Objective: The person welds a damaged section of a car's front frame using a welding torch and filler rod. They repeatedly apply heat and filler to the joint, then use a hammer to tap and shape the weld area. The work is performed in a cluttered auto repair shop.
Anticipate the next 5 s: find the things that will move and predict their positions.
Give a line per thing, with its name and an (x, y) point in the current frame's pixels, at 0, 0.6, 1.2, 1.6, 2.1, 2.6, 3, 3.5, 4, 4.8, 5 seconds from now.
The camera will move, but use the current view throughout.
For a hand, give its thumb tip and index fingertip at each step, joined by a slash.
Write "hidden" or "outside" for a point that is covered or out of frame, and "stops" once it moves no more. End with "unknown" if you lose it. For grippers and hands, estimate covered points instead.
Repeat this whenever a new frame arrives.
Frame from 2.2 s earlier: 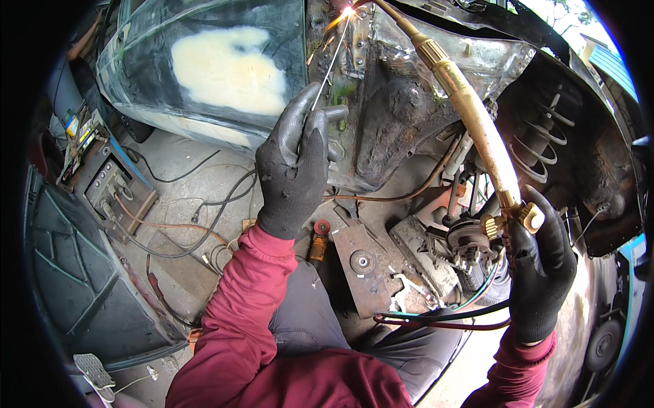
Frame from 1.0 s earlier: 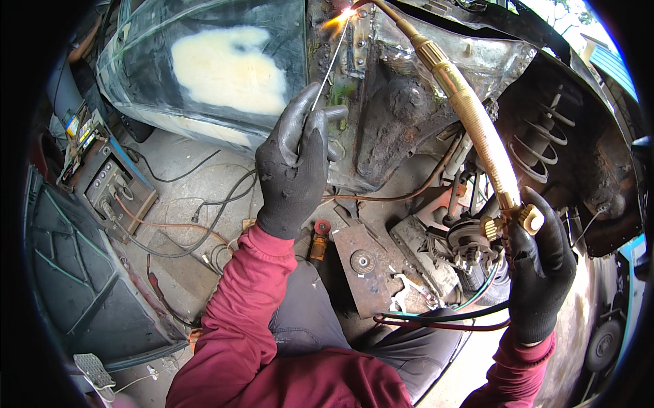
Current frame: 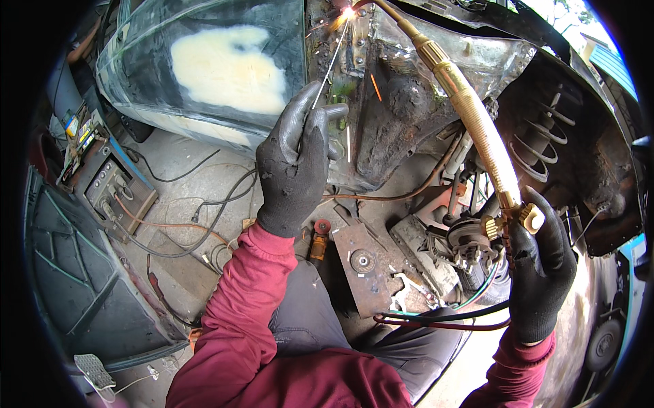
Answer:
brass welding torch: (471, 110) (471, 111) (470, 110) (470, 112) (456, 123) (483, 129) (491, 82) (484, 78) stops
thin metal filler rod: (327, 74) (326, 75) (324, 76) (323, 79) (315, 77) (315, 68) (320, 67) (321, 67) (325, 63) stops
left hand: (317, 114)/(315, 86) (315, 114)/(314, 87) (313, 116)/(311, 88) (314, 117)/(311, 89) (303, 125)/(300, 96) (306, 117)/(303, 87) (318, 103)/(315, 72) stops
right hand: (515, 229)/(525, 195) (514, 229)/(524, 198) (512, 230)/(524, 196) (511, 232)/(524, 198) (509, 242)/(515, 210) (542, 253)/(548, 222) (552, 223)/(558, 189) (543, 214)/(551, 178) stops

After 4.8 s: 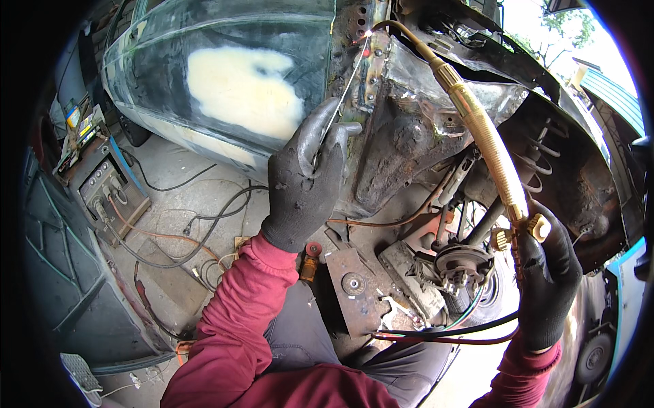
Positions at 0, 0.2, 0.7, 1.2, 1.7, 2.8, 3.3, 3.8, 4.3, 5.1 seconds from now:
brass welding torch: (478, 122) (478, 123) (478, 123) (479, 124) (477, 123) (476, 125) (476, 125) (453, 212) (431, 292) (403, 295)
thin metal filler rod: (343, 97) (344, 97) (344, 96) (346, 96) (345, 97) (344, 97) (342, 97) (309, 190) (325, 248) (317, 278)
left hand: (337, 132)/(334, 102) (337, 132)/(334, 103) (340, 132)/(336, 105) (338, 133)/(334, 107) (343, 134)/(337, 105) (341, 130)/(335, 101) (341, 131)/(335, 102) (296, 244)/(289, 210) (310, 287)/(310, 263) (299, 311)/(306, 284)
right hand: (526, 238)/(534, 208) (525, 237)/(534, 208) (525, 239)/(534, 209) (526, 239)/(533, 208) (525, 238)/(532, 208) (524, 240)/(532, 211) (522, 240)/(530, 210) (488, 301)/(483, 287) (427, 368)/(440, 352) (426, 333)/(420, 336)

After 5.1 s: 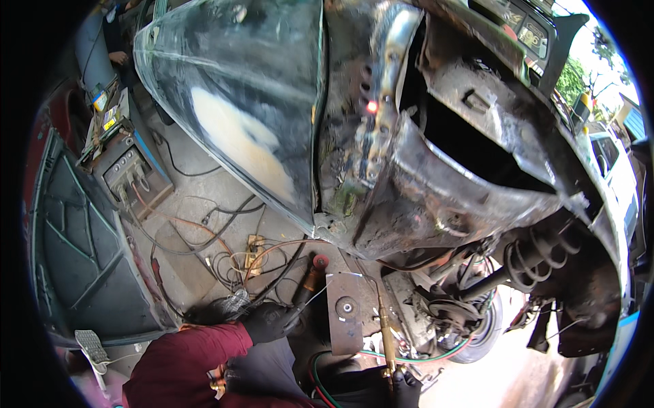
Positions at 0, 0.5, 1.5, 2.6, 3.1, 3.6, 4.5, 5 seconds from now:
brass welding torch: (386, 331) (417, 353) (576, 186) (564, 144) (566, 140) stops
thin metal filler rod: (312, 300) (307, 325) (340, 154) (346, 108) stops
left hand: (289, 326)/(300, 304) (288, 358)/(294, 335) (293, 274)/(311, 227) (295, 201)/(325, 171) (299, 196)/(326, 169) (300, 197)/(324, 171) (306, 194)/(327, 169) (308, 193)/(329, 169)
right hand: (396, 372)/(390, 372) outside unknown

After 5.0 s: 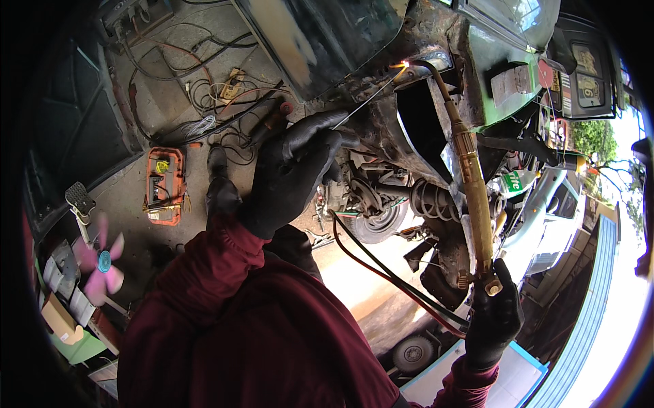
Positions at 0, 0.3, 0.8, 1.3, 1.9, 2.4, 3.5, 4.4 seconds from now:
brass welding torch: (471, 171) (471, 171) (470, 171) (469, 171) (448, 176) (353, 236) (483, 262) (496, 224)
thin metal filler rod: (368, 99) (367, 99) (368, 99) (366, 99) (348, 99) (219, 150) hidden (178, 166)
left hand: (334, 138)/(343, 117) (333, 137)/(342, 116) (333, 137)/(342, 116) (332, 136)/(341, 115) (311, 141)/(320, 119) (212, 182)/(211, 165) (234, 172)/(234, 155) (170, 202)/(166, 177)
right hand: (472, 292)/(498, 264) (472, 292)/(497, 265) (476, 290)/(497, 265) (475, 289)/(496, 265) (460, 287)/(479, 263) (361, 306)/(375, 288) (424, 307)/(423, 296) (491, 240)/(498, 236)

